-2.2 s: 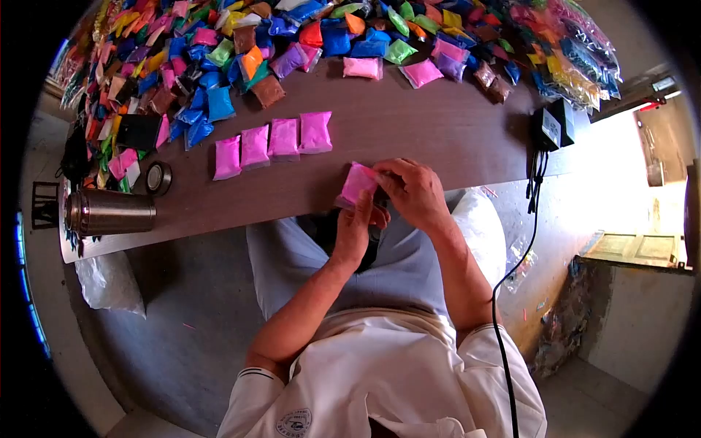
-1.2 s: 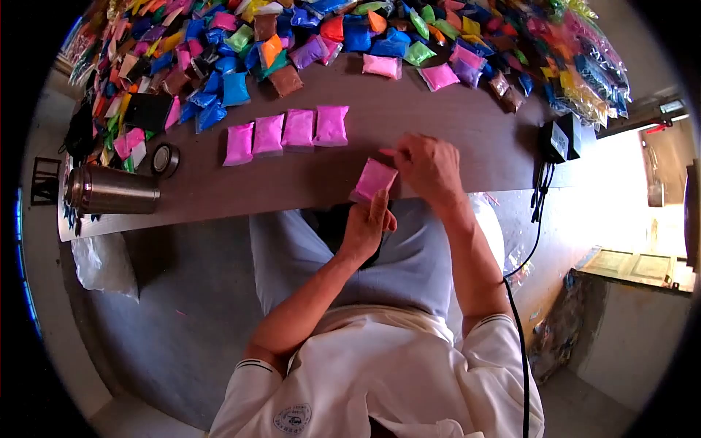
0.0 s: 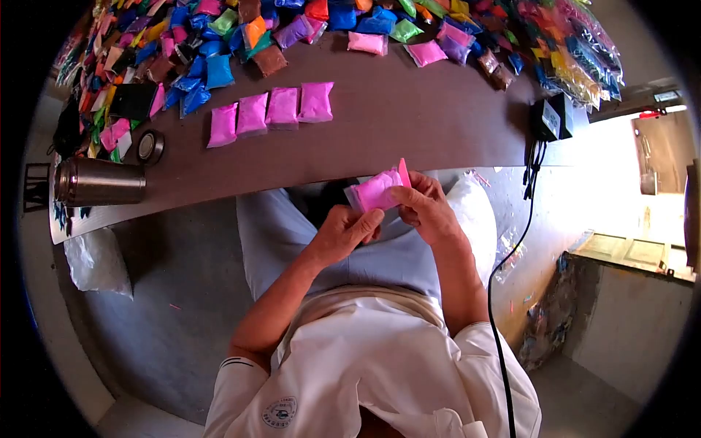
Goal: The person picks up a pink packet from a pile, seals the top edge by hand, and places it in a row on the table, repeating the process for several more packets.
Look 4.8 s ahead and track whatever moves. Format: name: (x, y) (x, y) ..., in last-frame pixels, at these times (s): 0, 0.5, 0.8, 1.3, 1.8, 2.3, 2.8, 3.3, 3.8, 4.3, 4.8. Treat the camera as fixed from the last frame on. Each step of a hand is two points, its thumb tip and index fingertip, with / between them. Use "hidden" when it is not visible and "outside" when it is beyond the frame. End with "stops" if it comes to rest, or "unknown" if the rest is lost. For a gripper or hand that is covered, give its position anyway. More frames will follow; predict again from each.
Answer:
pink packet: (375, 192) (377, 178) (364, 130) (352, 100) stops
pink packet: hidden hidden hidden hidden hidden hidden hidden hidden hidden (508, 36) (494, 44)
small pink plastic knife: (404, 174) (415, 163) (388, 109) (390, 77) (376, 86) (404, 74) (511, 40) (506, 35) (499, 39) (518, 37) (521, 57)
left hand: (377, 209)/(369, 236) (332, 197)/(331, 229) (300, 198)/(305, 227) (231, 161)/(241, 194) (275, 150)/(270, 169) (280, 145)/(271, 166) (279, 148)/(270, 169) stops
right hand: (395, 191)/(389, 195) (399, 175)/(396, 178) (380, 124)/(391, 132) (377, 89)/(389, 88) (373, 97)/(381, 97) (401, 84)/(398, 84) (511, 48)/(511, 42) (507, 43)/(507, 34) (506, 45)/(506, 38) (510, 42)/(511, 46) (511, 49)/(505, 58)

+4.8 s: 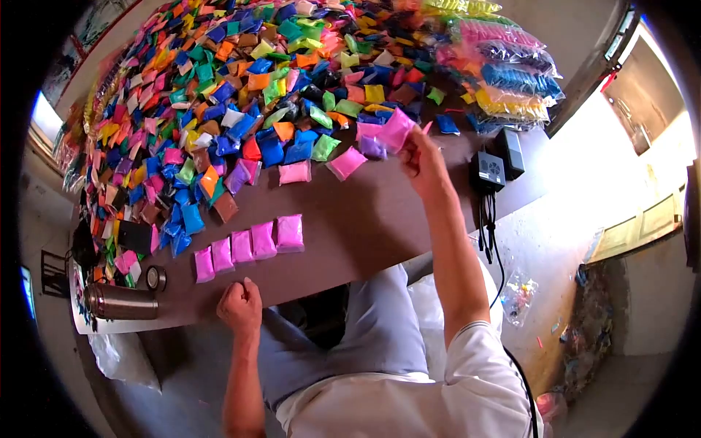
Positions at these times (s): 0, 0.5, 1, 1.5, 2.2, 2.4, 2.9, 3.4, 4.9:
pink packet: (395, 130) (319, 243) (303, 273) (307, 285) (326, 289) (318, 285) (324, 283) (326, 283) (330, 287)
small pink plastic knife: (426, 129) (349, 232) (325, 263) (330, 278) (359, 277) (362, 275) (333, 276) (349, 249) (326, 258)
left hand: (246, 282)/(245, 299) (309, 289)/(300, 305) (288, 281)/(297, 295) (293, 291)/(320, 311) (321, 299)/(339, 318) (313, 293)/(331, 312) (320, 289)/(333, 314) (323, 289)/(332, 316) (327, 297)/(339, 317)
right hand: (414, 127)/(410, 140) (325, 242)/(325, 247) (308, 274)/(307, 279) (313, 282)/(312, 295) (339, 278)/(337, 291) (364, 273)/(364, 283) (337, 275)/(348, 274) (349, 251)/(364, 255) (330, 261)/(345, 260)

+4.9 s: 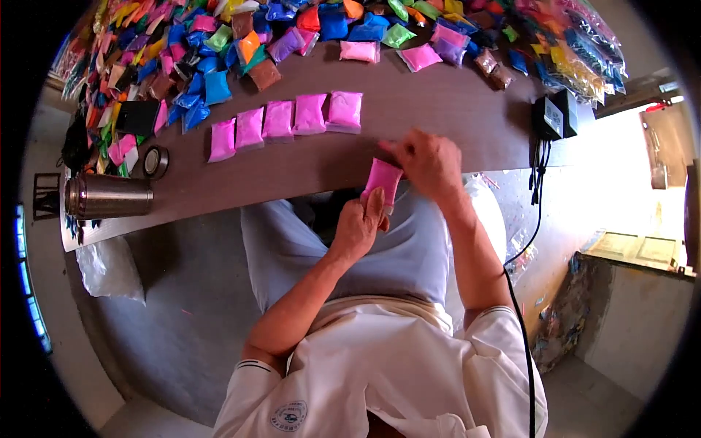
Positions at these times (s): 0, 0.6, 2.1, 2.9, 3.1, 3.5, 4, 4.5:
pink packet: (382, 182) (382, 192) (382, 164) (378, 160) (382, 157) (379, 158) (381, 103) (308, 90)
small pink plastic knife: (388, 147) (382, 163) (422, 127) (400, 148) (395, 154) (398, 170) (401, 108) (294, 153)
left hand: (381, 192)/(383, 221) (389, 201)/(380, 223) (381, 187)/(377, 218) (387, 187)/(380, 221) (384, 180)/(380, 213) (385, 184)/(386, 215) (342, 193)/(345, 223) (311, 214)/(314, 239)
right hand: (392, 151)/(408, 154) (385, 172)/(397, 165) (427, 128)/(439, 136) (389, 173)/(400, 171) (400, 157)/(410, 158) (393, 169)/(411, 166) (390, 110)/(404, 99) (300, 161)/(298, 147)

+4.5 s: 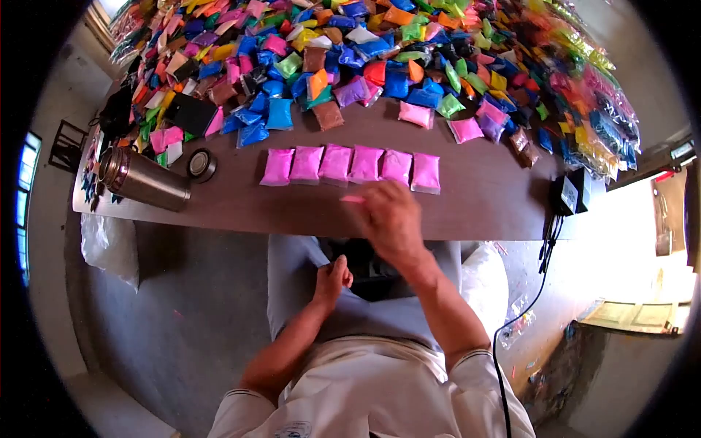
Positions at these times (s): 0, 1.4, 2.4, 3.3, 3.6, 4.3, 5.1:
pink packet: hidden hidden hidden hidden hidden (351, 74) (401, 146)
small pink plastic knife: (354, 199) (359, 174) (476, 179) (464, 167) (351, 69) (374, 63) (441, 144)
left hand: (345, 255)/(342, 277) (353, 259)/(352, 280) (320, 256)/(324, 275) (255, 188)/(253, 206) (257, 190)/(253, 207) (255, 192)/(253, 206) (287, 199)/(282, 217)
right hand: (358, 208)/(359, 195) (360, 178)/(367, 173) (469, 180)/(466, 185) (457, 171)/(454, 167) (348, 75)/(355, 82) (363, 73)/(369, 82) (417, 153)/(414, 148)

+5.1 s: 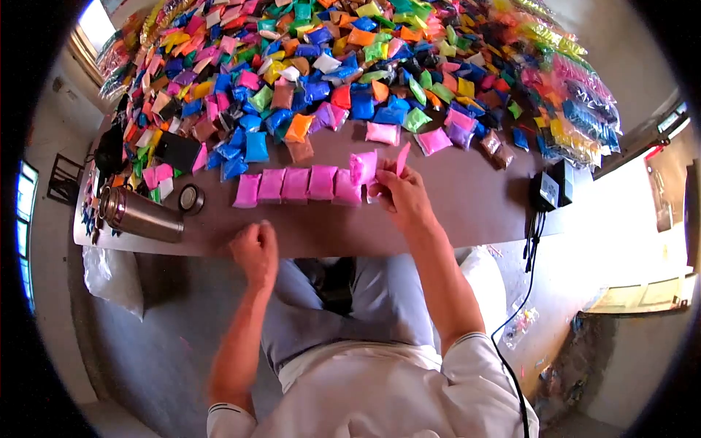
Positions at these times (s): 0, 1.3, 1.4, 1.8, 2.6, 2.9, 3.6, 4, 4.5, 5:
pink packet: (364, 168) (369, 231) (371, 234) (375, 235) (372, 236) (371, 235) (371, 235) (364, 248) (362, 238) (365, 238)
small pink plastic knife: (402, 160) (395, 218) (395, 218) (393, 220) (402, 224) (401, 227) (401, 222) (384, 229) (389, 227) (384, 230)
left hand: (267, 225)/(265, 242) (358, 244)/(346, 256) (357, 247)/(347, 257) (361, 250)/(354, 254) (359, 249)/(350, 259) (357, 248)/(348, 258) (357, 248)/(351, 260) (352, 250)/(353, 257) stops
right hand: (380, 172)/(376, 168) (383, 226)/(378, 235) (378, 228)/(377, 237) (371, 232)/(371, 235) (380, 233)/(379, 236) (378, 232)/(378, 237) (391, 228)/(385, 235) (376, 239)/(362, 238) (371, 234)/(371, 238) (368, 239)/(363, 238)

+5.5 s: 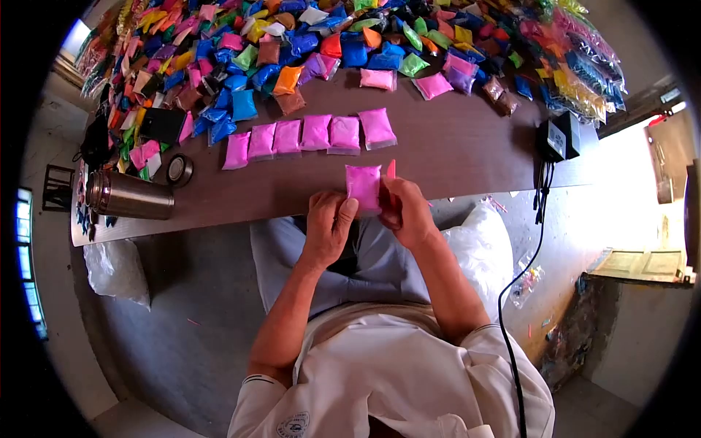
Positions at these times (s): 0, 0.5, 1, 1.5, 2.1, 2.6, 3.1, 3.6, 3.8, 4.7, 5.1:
pink packet: (364, 187) (369, 197) (370, 187) (421, 123) (402, 122) stops
small pink plastic knife: (391, 172) (391, 175) (391, 181) (437, 112) (424, 118) (445, 120) (464, 55) (468, 54) (485, 58) (457, 48) (448, 58)
purple packet: (460, 80) (460, 80) (460, 80) (460, 80) (460, 80) (460, 80) (460, 78) (460, 77) (475, 75) (493, 90) (500, 97)
left hand: (354, 201)/(352, 206) (349, 199)/(356, 212) (360, 201)/(355, 211) (362, 205)/(354, 217) (360, 202)/(348, 217) (311, 169)/(306, 188) (328, 172)/(320, 187) (331, 170)/(325, 183) stops
right hand: (383, 181)/(379, 187) (370, 202)/(359, 187) (372, 193)/(367, 195) (423, 118)/(433, 118) (411, 124)/(421, 122) (440, 119)/(432, 130) (459, 61)/(466, 53) (464, 59)/(475, 58) (480, 59)/(487, 59) (460, 48)/(466, 50) (445, 57)/(457, 59)

